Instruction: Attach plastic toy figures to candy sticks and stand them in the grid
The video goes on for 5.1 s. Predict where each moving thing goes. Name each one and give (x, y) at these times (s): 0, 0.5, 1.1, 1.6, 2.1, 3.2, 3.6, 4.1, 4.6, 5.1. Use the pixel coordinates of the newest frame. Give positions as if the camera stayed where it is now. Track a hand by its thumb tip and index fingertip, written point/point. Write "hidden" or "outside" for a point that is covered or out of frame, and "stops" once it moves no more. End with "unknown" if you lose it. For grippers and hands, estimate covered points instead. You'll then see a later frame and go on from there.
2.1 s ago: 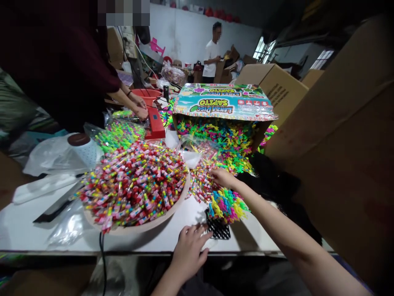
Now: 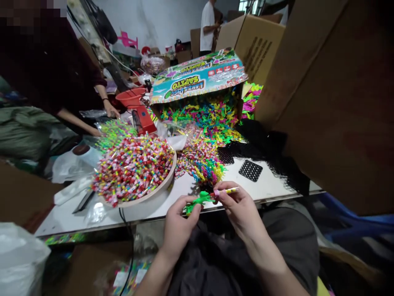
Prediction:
green plastic toy figure: (198, 201) (183, 192) (184, 198) (186, 201) (189, 200) (221, 173) (220, 172) hidden hidden hidden
candy stick with yellow end: (226, 192) (218, 194) (212, 199) (215, 203) (216, 204) (220, 190) (219, 189) hidden hidden hidden
left hand: (199, 204)/(201, 204) (186, 194)/(186, 190) (189, 199)/(185, 194) (191, 203)/(187, 199) (194, 201)/(190, 197) (210, 218)/(211, 200) (211, 219)/(213, 201) (209, 219)/(213, 202) stops
right hand: (218, 192)/(219, 188) (214, 194)/(215, 190) (208, 197)/(210, 194) (208, 204)/(211, 199) (207, 203)/(209, 200) (218, 198)/(220, 195) (218, 195)/(221, 191) (214, 190)/(216, 189) stops

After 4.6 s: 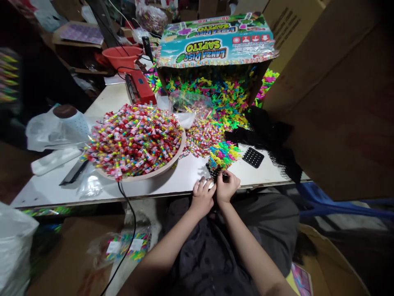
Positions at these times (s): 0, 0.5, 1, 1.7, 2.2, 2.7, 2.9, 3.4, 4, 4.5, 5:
left hand: (211, 198)/(217, 184) (210, 199)/(216, 184) (210, 198)/(216, 184) (210, 198)/(216, 185) (211, 197)/(216, 184) (210, 195)/(216, 183) (205, 194)/(208, 181) (204, 196)/(210, 184) (207, 193)/(211, 184) (207, 194)/(211, 184) (206, 193)/(209, 179)
right hand: (222, 172)/(223, 172) (219, 171)/(222, 171) (220, 171)/(222, 170) (220, 170)/(221, 172) (221, 169)/(222, 171) (226, 173)/(225, 173) (245, 163)/(240, 161) (215, 141)/(214, 140) (232, 110)/(229, 118) (224, 147)/(220, 148) (234, 154)/(228, 156)

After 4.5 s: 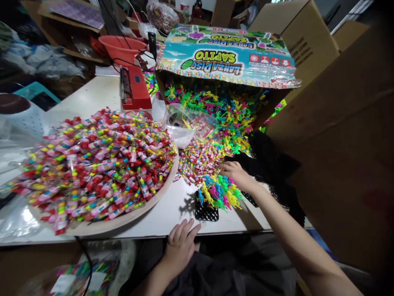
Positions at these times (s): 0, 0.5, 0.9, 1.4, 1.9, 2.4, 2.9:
yellow plastic toy figure: hidden hidden hidden hidden (256, 158) (216, 284) (182, 252)
left hand: (194, 239)/(200, 227) (192, 238)/(198, 220) (189, 240)/(204, 224) (188, 241)/(204, 226) (194, 248)/(203, 229) (219, 267)/(213, 265) (192, 259)/(186, 251)
right hand: (222, 178)/(217, 178) (233, 189)/(225, 188) (227, 188)/(223, 185) (230, 159)/(226, 154) (264, 164)/(260, 159) (233, 294)/(226, 281) (211, 241)/(212, 227)

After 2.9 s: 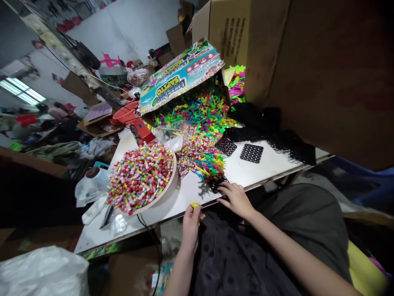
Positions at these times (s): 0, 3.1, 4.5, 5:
yellow plastic toy figure: (195, 206) hidden (179, 212) (179, 213)
black grid holding toy-topped candy sticks: (217, 183) hidden (204, 191) (204, 191)
right hand: (220, 198)/(218, 189) (187, 186)/(183, 187) (195, 200)/(195, 198) (195, 199)/(196, 197)

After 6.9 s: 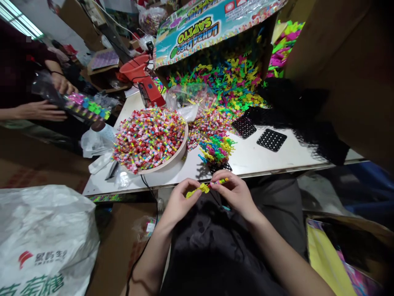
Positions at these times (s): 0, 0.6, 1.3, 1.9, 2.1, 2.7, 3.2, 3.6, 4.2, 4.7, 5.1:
yellow plastic toy figure: (199, 190) (205, 188) (211, 193) (244, 169) (253, 155) (238, 147) (234, 150) (234, 149) hidden hidden hidden
candy stick with yellow end: (219, 183) (225, 182) (221, 191) (241, 183) (243, 168) (233, 157) hidden hidden hidden hidden hidden
black grid holding toy-topped candy sticks: (219, 166) (219, 166) (219, 166) (219, 166) (219, 166) (225, 158) (222, 153) (226, 155) (234, 151) (249, 150) (252, 153)
left hand: (201, 190)/(200, 189) (209, 188)/(207, 188) (208, 189)/(210, 191) (217, 189)/(220, 172) (225, 185)/(226, 167) (225, 187)/(230, 171) (225, 187)/(229, 173) (225, 186)/(229, 172) (220, 162)/(226, 156) (234, 146)/(237, 138) (237, 146)/(239, 143)
right hand: (212, 185)/(213, 183) (219, 185)/(220, 183) (222, 195)/(220, 190) (239, 185)/(238, 181) (239, 171)/(241, 169) (231, 156)/(232, 157) stops

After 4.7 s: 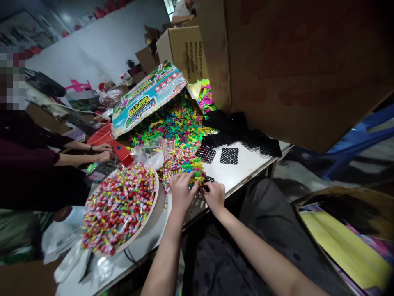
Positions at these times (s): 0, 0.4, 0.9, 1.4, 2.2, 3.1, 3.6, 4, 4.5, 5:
black grid holding toy-topped candy sticks: (206, 181) (210, 181) (206, 182) (202, 185) (202, 185) (201, 188) (191, 198) stops
left hand: (196, 181)/(196, 173) (198, 180)/(199, 176) (196, 179)/(198, 177) (195, 180)/(196, 178) (195, 226)/(198, 220) (196, 238)/(201, 232) (190, 223)/(191, 213) (186, 218)/(185, 210) (187, 195)/(184, 194) (186, 195)/(186, 195)
right hand: (203, 187)/(204, 186) (203, 188)/(203, 187) (204, 188)/(203, 188) (201, 188)/(203, 188) (200, 187)/(203, 187) (198, 192)/(200, 190) (204, 202)/(201, 201) (201, 159)/(197, 157) (190, 156)/(189, 156) (197, 157)/(194, 157)

